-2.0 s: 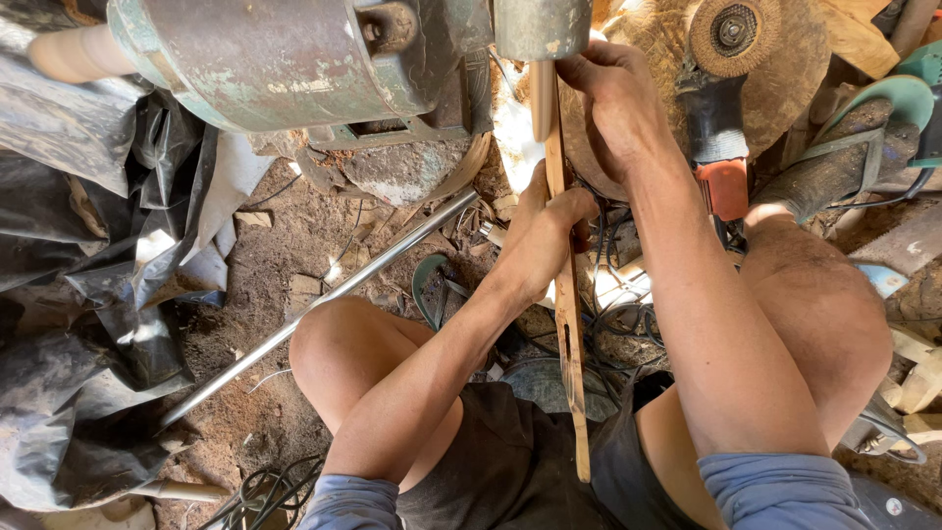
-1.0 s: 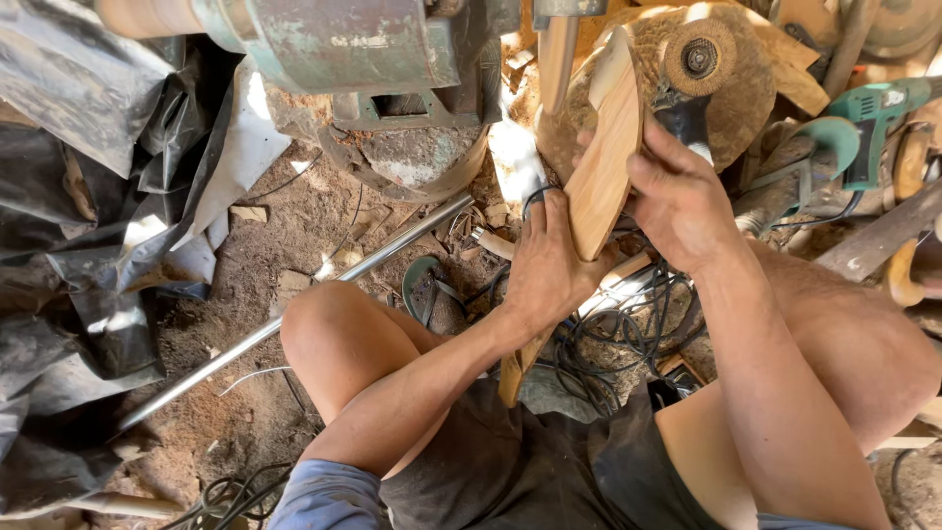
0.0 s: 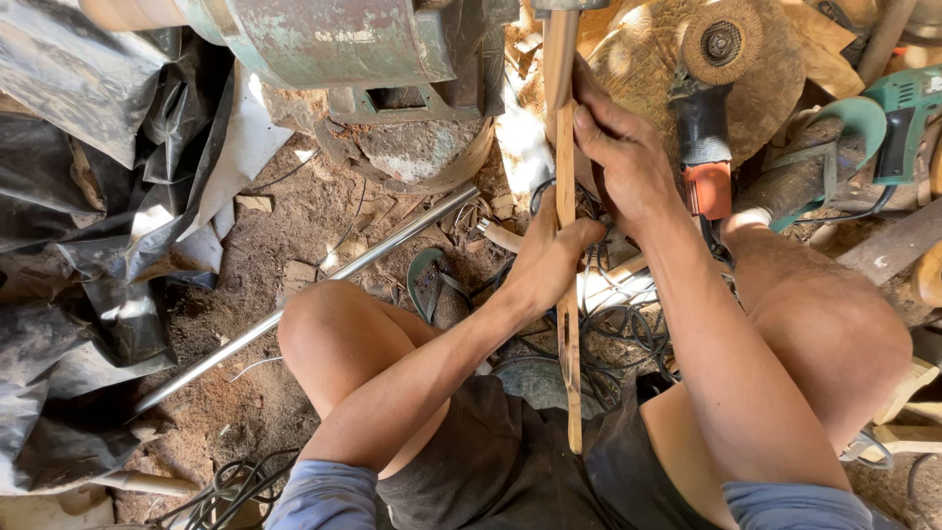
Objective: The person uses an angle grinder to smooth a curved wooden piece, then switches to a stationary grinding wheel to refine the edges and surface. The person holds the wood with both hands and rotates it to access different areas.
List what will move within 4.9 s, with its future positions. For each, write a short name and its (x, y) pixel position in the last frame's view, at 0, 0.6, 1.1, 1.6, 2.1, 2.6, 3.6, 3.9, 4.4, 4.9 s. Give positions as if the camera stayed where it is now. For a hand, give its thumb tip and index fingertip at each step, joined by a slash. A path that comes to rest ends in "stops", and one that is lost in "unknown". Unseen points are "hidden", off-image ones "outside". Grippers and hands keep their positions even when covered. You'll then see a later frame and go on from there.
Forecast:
curved wooden sheath-shaped piece: (567, 206) (570, 175) (571, 180) (567, 180) (567, 208) (566, 223) (566, 224) (572, 207) (574, 182) (597, 167)
left hand: (597, 238)/(559, 194) (600, 170)/(592, 155) (601, 147)/(605, 156) (602, 185)/(589, 167) (595, 250)/(584, 216) (594, 289)/(581, 254) (591, 260)/(577, 227) (611, 222)/(557, 161) (609, 185)/(585, 164) (644, 186)/(564, 152)
right hand: (575, 117)/(566, 69) (582, 51)/(559, 36) (579, 35)/(557, 39) (578, 70)/(554, 59) (574, 134)/(560, 98) (572, 191)/(565, 136) (574, 142)/(560, 105) (580, 102)/(566, 64) (584, 63)/(564, 48) (647, 73)/(610, 52)

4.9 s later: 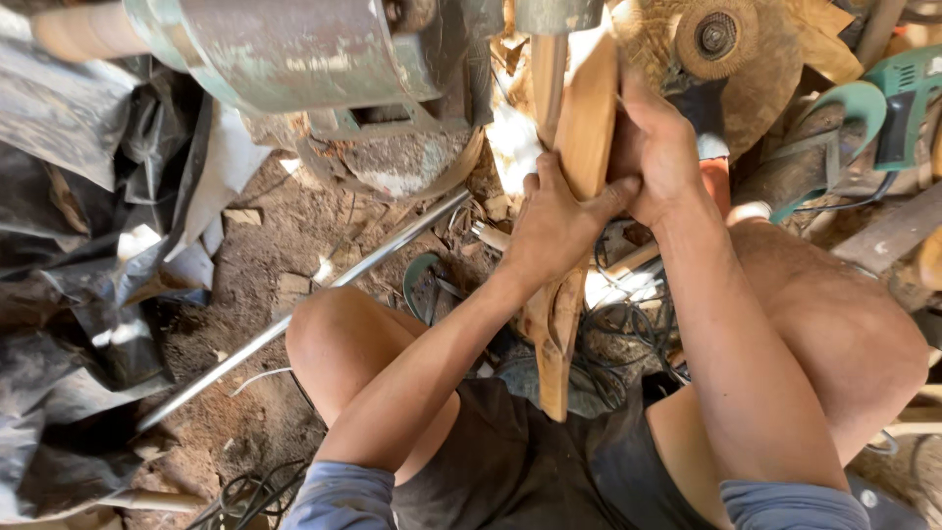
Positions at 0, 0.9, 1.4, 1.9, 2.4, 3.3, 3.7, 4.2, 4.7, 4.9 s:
curved wooden sheath-shaped piece: (583, 169) (563, 217) (565, 169) (564, 173) (561, 211) (573, 133) (565, 149) (596, 175) (585, 140) (576, 121)
left hand: (630, 188)/(550, 154) (598, 297)/(550, 235) (601, 231)/(556, 193) (602, 234)/(559, 196) (599, 285)/(539, 236) (614, 193)/(587, 160) (608, 237)/(577, 196) (641, 304)/(550, 229) (620, 265)/(570, 221) (610, 219)/(575, 187)
right hand: (629, 74)/(591, 53) (573, 147)/(562, 100) (571, 80)/(547, 64) (575, 81)/(549, 64) (569, 134)/(558, 96) (585, 46)/(564, 48) (576, 69)/(558, 48) (645, 129)/(586, 105) (630, 102)/(584, 90) (605, 82)/(582, 55)

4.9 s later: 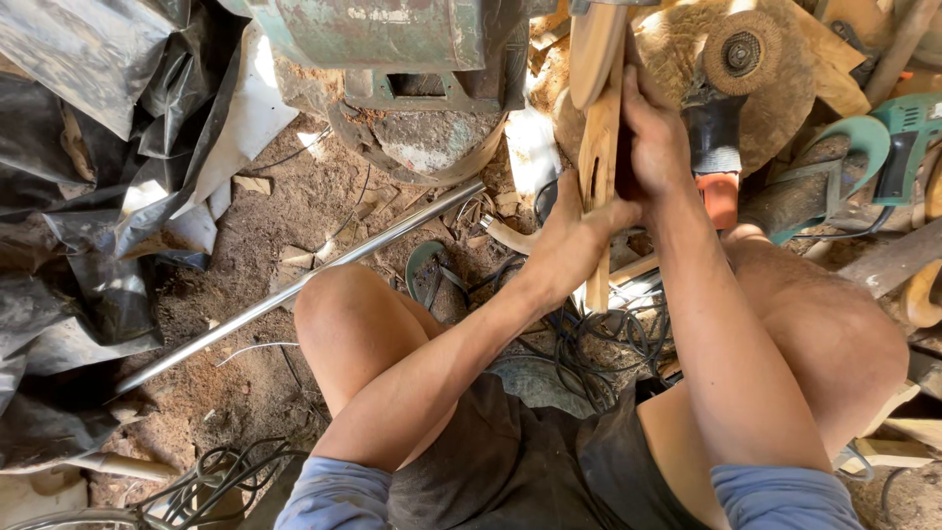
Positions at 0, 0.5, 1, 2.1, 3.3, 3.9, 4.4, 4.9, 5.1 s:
curved wooden sheath-shaped piece: (603, 110) (601, 112) (601, 114) (596, 108) (579, 120) (596, 107) (598, 105) (582, 128) (643, 134)
left hand: (633, 206)/(595, 177) (645, 141)/(604, 115) (636, 149)/(594, 125) (628, 163)/(585, 137) (608, 208)/(572, 185) (622, 152)/(583, 137) (622, 149)/(580, 133) (619, 220)/(579, 197) (665, 272)/(572, 198)
right hand: (635, 74)/(613, 48) (620, 34)/(598, 7) (622, 35)/(599, 10) (621, 53)/(601, 28) (611, 83)/(596, 60) (620, 49)/(599, 42) (621, 42)/(600, 31) (619, 99)/(603, 69) (716, 111)/(652, 90)

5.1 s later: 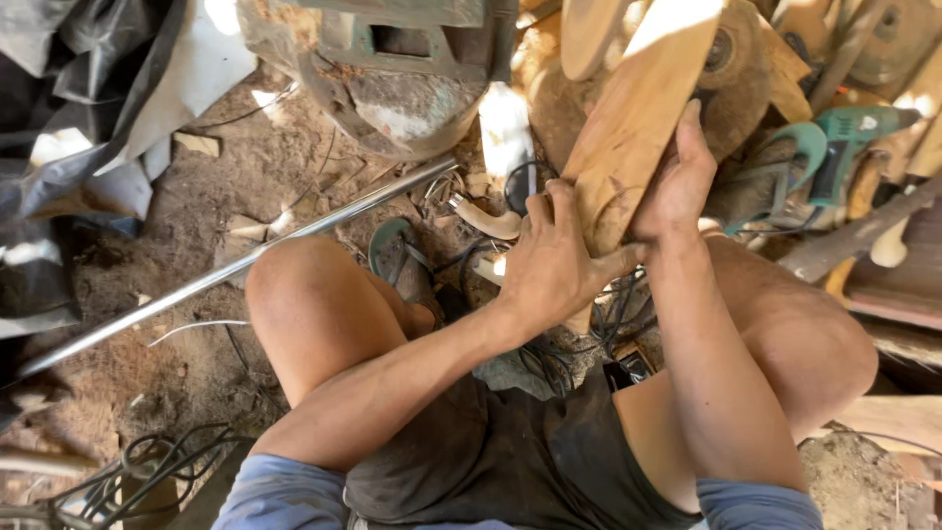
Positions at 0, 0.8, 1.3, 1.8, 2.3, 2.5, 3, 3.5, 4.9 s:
curved wooden sheath-shaped piece: (630, 125) (618, 96) (591, 96) (581, 98) (585, 93) (591, 93) (597, 96) (583, 95) (592, 94)
left hand: (644, 260)/(555, 184) (641, 214)/(599, 169) (628, 132)/(614, 119) (611, 175)/(598, 154) (621, 170)/(609, 140) (629, 150)/(617, 130) (638, 118)/(619, 106) (617, 163)/(604, 141) (627, 145)/(606, 117)
right hand: (700, 108)/(638, 83) (676, 43)/(624, 24) (623, 15)/(588, 13) (617, 43)/(591, 19) (619, 35)/(587, 13) (626, 25)/(598, 20) (625, 11)/(596, 13) (613, 38)/(585, 34) (630, 16)/(605, 22)

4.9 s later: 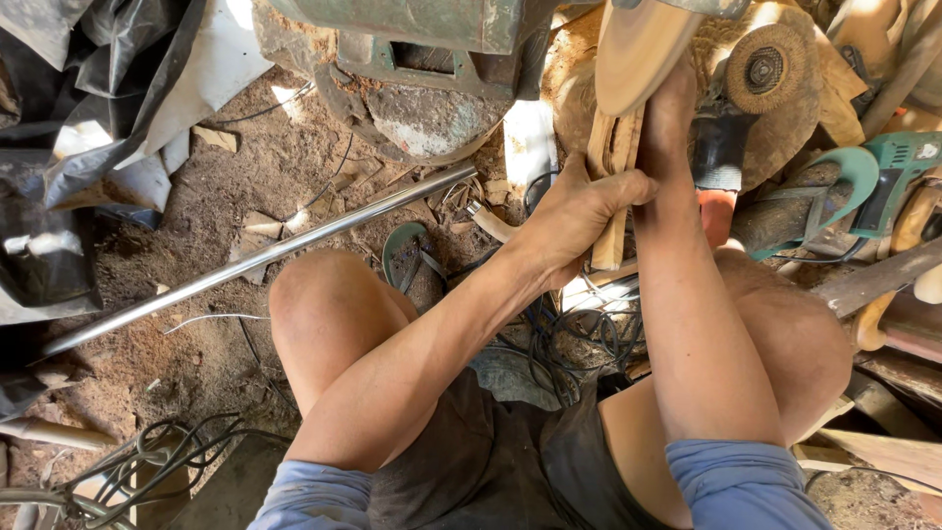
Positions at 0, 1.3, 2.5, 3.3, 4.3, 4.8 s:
curved wooden sheath-shaped piece: (620, 119) (637, 142) (613, 128) (602, 125) (638, 129) (614, 120)
left hand: (654, 183)/(634, 145) (616, 282)/(548, 213) (644, 187)/(605, 152) (618, 230)/(569, 186) (621, 274)/(560, 189) (639, 204)/(597, 167)
right hand: (666, 37)/(639, 40) (704, 120)/(660, 98) (649, 42)/(631, 17) (635, 70)/(626, 35) (692, 104)/(645, 83) (652, 34)/(628, 9)

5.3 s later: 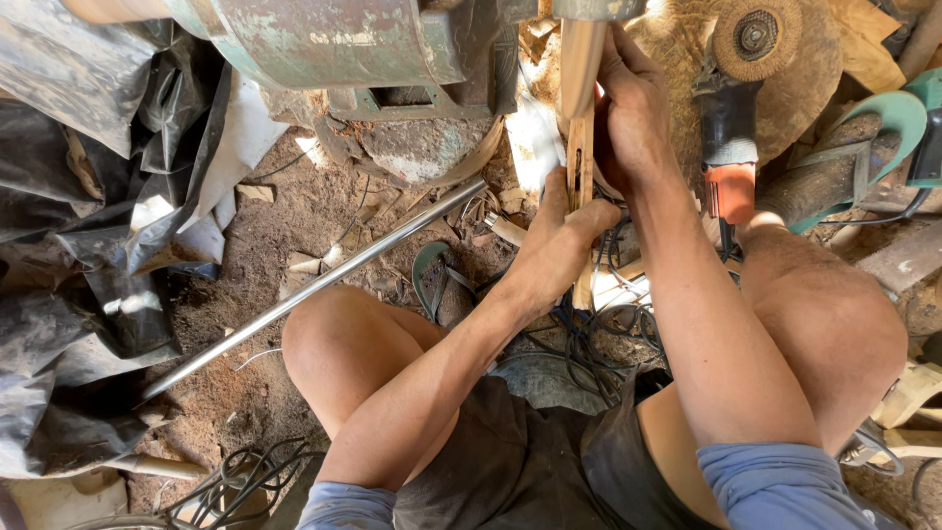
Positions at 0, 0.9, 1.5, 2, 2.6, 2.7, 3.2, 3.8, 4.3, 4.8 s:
curved wooden sheath-shaped piece: (583, 124) (573, 133) (573, 162) (574, 130) (578, 119) (578, 118) (570, 130) (562, 173) (569, 167) (660, 135)
left hand: (619, 216)/(552, 165) (596, 259)/(541, 215) (602, 296)/(543, 238) (599, 237)/(568, 202) (606, 197)/(579, 167) (606, 197)/(581, 169) (593, 237)/(551, 194) (584, 296)/(562, 257) (595, 305)/(528, 263) (623, 300)/(583, 231)
right hand: (603, 47)/(591, 14) (589, 90)/(577, 58) (587, 129)/(576, 90) (591, 74)/(561, 54) (598, 36)/(576, 16) (598, 37)/(576, 16) (590, 72)/(575, 42) (583, 137)/(575, 96) (622, 115)/(566, 101) (767, 103)/(692, 71)

